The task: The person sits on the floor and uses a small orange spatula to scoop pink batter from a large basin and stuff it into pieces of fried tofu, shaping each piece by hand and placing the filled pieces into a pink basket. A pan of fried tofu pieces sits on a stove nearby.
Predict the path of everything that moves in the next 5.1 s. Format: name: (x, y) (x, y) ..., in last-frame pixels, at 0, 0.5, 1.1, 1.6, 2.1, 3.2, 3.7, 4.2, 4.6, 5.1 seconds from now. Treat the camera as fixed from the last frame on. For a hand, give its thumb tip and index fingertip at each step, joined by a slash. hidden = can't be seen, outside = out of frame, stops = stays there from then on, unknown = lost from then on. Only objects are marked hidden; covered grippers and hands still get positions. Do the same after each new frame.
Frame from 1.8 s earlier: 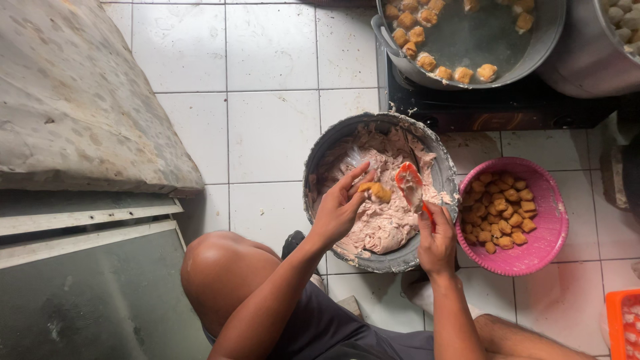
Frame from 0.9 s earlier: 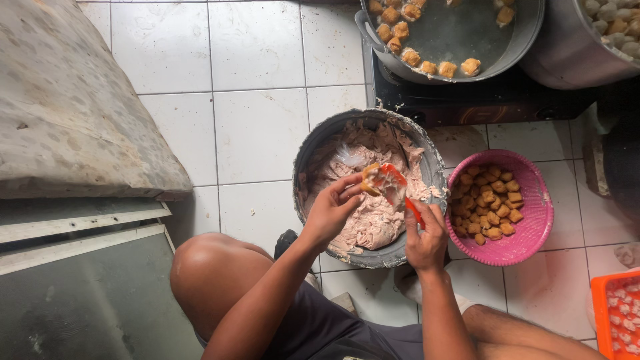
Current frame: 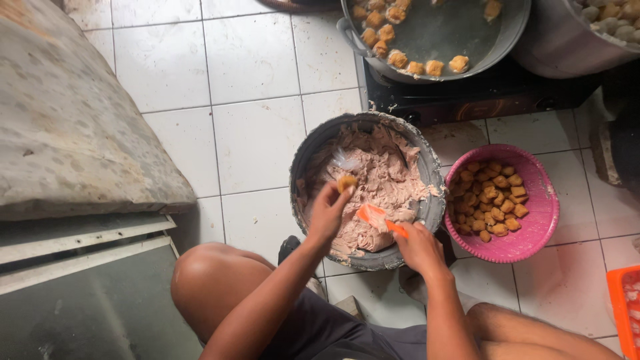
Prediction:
small orange spatula: (382, 221) (389, 231) (392, 234) (392, 234) (392, 234) (355, 231) (323, 233) (372, 196) (397, 192) (367, 210)
fried tofu piece: (346, 183) (380, 49) (380, 49) hidden hidden hidden hidden hidden hidden hidden
fried tofu piece: hidden hidden hidden hidden (359, 206) (309, 203) (299, 190) (356, 225) (364, 223) (336, 193)
left hand: (349, 190)/(350, 188) (386, 76)/(368, 79) (329, 214)/(334, 207) (356, 222)/(363, 212) (352, 202)/(360, 200) (310, 201)/(306, 178) (301, 192)/(284, 170) (358, 227)/(362, 206) (362, 223)/(366, 216) (329, 193)/(333, 195)
right hand: (396, 233)/(399, 224) (401, 232)/(405, 226) (438, 213)/(433, 215) (461, 201)/(465, 197) (359, 223)/(367, 201) (374, 247)/(370, 242) (332, 246)/(324, 242) (358, 230)/(362, 221) (375, 220)/(378, 217) (377, 224)/(361, 236)

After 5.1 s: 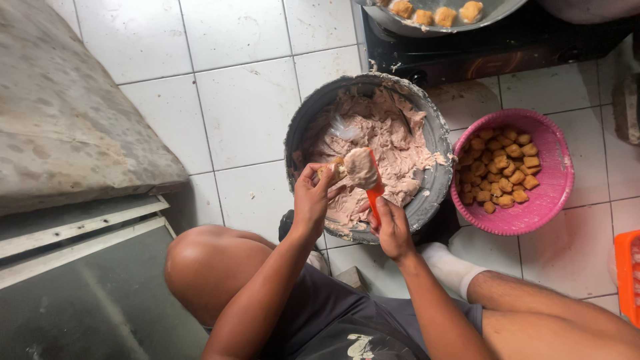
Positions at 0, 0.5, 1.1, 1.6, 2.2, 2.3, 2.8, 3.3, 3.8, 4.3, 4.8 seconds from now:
small orange spatula: (369, 184) (374, 179) (370, 195) (368, 194) (377, 217) (377, 216) (377, 216) (377, 216) (377, 216) (370, 210) (381, 198)
fried tofu piece: (335, 168) (357, 168) (329, 162) (336, 171) outside outside hidden hidden hidden hidden hidden
fried tofu piece: hidden hidden hidden hidden hidden hidden hidden hidden (479, 140) (310, 151) (309, 150)
left hand: (328, 167)/(332, 169) (347, 185)/(346, 155) (326, 170)/(322, 147) (338, 182)/(331, 160) (356, 49)/(359, 29) (336, 85)/(348, 71) (288, 161)/(293, 169) (308, 159)/(316, 158) (331, 155)/(343, 157) (316, 154)/(321, 153) (301, 154)/(317, 133)
right hand: (381, 198)/(363, 210) (385, 193)/(382, 186) (383, 204)/(382, 193) (378, 210)/(380, 204) (391, 208)/(392, 200) (413, 182)/(411, 180) (450, 189)/(445, 185) (456, 179)/(463, 170) (475, 143)/(475, 139) (377, 199)/(375, 190) (393, 210)/(392, 209)

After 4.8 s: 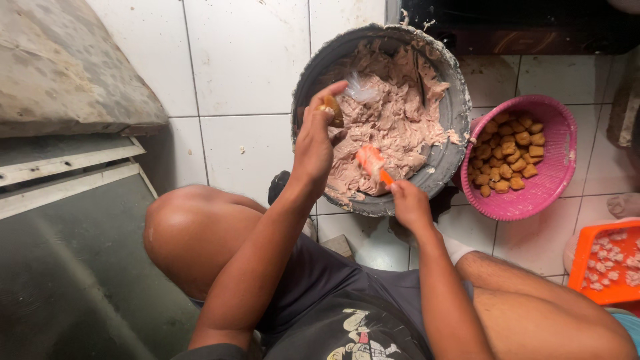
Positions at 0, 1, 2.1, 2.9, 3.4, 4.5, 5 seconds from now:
small orange spatula: (379, 170) (423, 104) (429, 119) (399, 125) (402, 142) (404, 145) (388, 179)
fried tofu piece: (331, 109) (339, 114) (399, 147) (386, 124) (375, 121) (357, 114) (369, 120)
left hand: (322, 112)/(343, 89) (332, 117)/(342, 100) (389, 151)/(390, 144) (381, 131)/(383, 124) (364, 122)/(370, 122) (362, 122)/(360, 108) (375, 114)/(378, 119)
right hand: (393, 184)/(391, 183) (430, 105)/(418, 99) (405, 149)/(406, 145) (411, 156)/(394, 151) (407, 158)/(401, 154) (416, 163)/(417, 157) (386, 197)/(394, 193)

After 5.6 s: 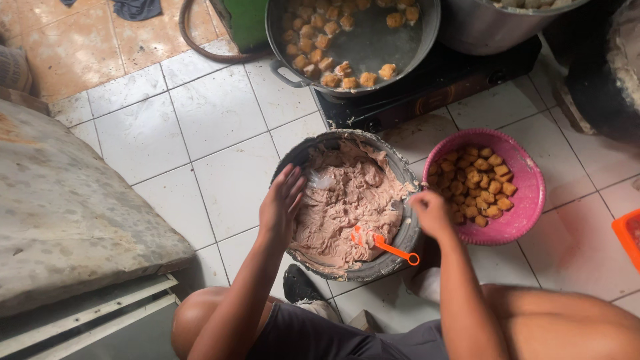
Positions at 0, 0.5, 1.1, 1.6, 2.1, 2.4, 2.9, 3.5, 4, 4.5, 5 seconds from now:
small orange spatula: (384, 245) (384, 245) (384, 245) (384, 245) (384, 245) (364, 239) (376, 241) (398, 197) (371, 182) (359, 186) (390, 206)
fried tofu piece: hidden hidden hidden (470, 173) (363, 200) (297, 217) (261, 207) (263, 216) (271, 217) (318, 221) (377, 230)
left hand: (282, 176)/(290, 166) (291, 216)/(302, 206) (295, 217)/(305, 207) (303, 214)/(314, 203) (300, 210)/(308, 204) (281, 210)/(299, 207) (259, 208)/(260, 192) (267, 214)/(266, 211) (273, 214)/(272, 215) (312, 218)/(323, 210) (373, 228)/(377, 229)
right hand: (406, 197)/(406, 196) (430, 207)/(432, 208) (455, 218)/(466, 207) (461, 174)/(464, 170) (314, 248)/(308, 238) (365, 253)/(368, 229) (394, 260)/(395, 247) (399, 206)/(398, 203) (369, 187)/(366, 180) (367, 209)/(364, 210) (371, 240)/(381, 230)

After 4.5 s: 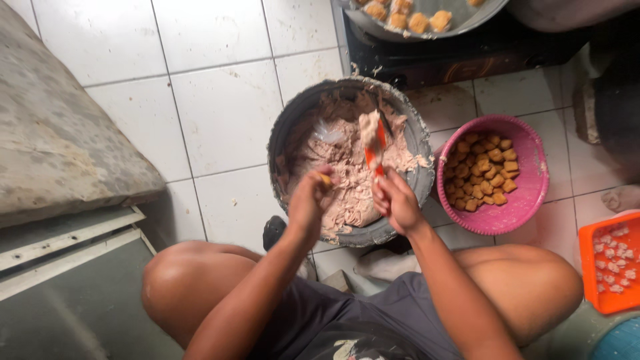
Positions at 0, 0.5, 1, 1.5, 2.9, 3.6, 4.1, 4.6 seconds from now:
small orange spatula: (375, 150) (407, 180) (399, 180) (422, 168) (402, 181) (390, 206) (381, 207) (385, 219)
fried tofu piece: (324, 180) (386, 202) (385, 197) (399, 201) (381, 173) (358, 173) (357, 150) hidden
left hand: (319, 176)/(331, 168) (383, 199)/(385, 200) (374, 195)/(379, 196) (385, 204)/(395, 202) (374, 191)/(356, 144) (352, 178)/(358, 144) (362, 149)/(351, 139) (354, 148)/(350, 123)
right hand: (380, 177)/(376, 177) (378, 211)/(390, 202) (383, 202)/(387, 194) (409, 199)/(403, 193) (410, 198)/(408, 188) (400, 217)/(403, 205) (384, 224)/(389, 210) (446, 172)/(448, 167)

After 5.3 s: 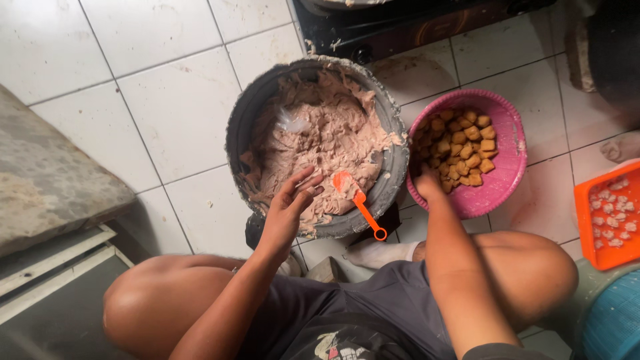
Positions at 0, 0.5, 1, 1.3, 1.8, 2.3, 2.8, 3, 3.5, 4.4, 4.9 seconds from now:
small orange spatula: (360, 203) (360, 203) (360, 203) (360, 203) (357, 194) (387, 162) (359, 128) (330, 124) (339, 180) (364, 180) (354, 187)
fried tofu piece: hidden hidden (424, 130) (363, 185) (268, 169) (253, 169) (258, 187) (265, 178) (291, 166) (325, 177) (283, 166)
left hand: (309, 191)/(312, 170) (448, 253)/(465, 202) unknown
right hand: (409, 163)/(417, 152) (413, 162)/(415, 159) (421, 127)/(437, 118) (369, 191)/(395, 170) (363, 212)/(372, 195) (387, 174)/(381, 167) (356, 138)/(350, 134) (339, 138)/(329, 135) (352, 197)/(332, 199) (373, 197)/(375, 181) (367, 199)/(368, 184)

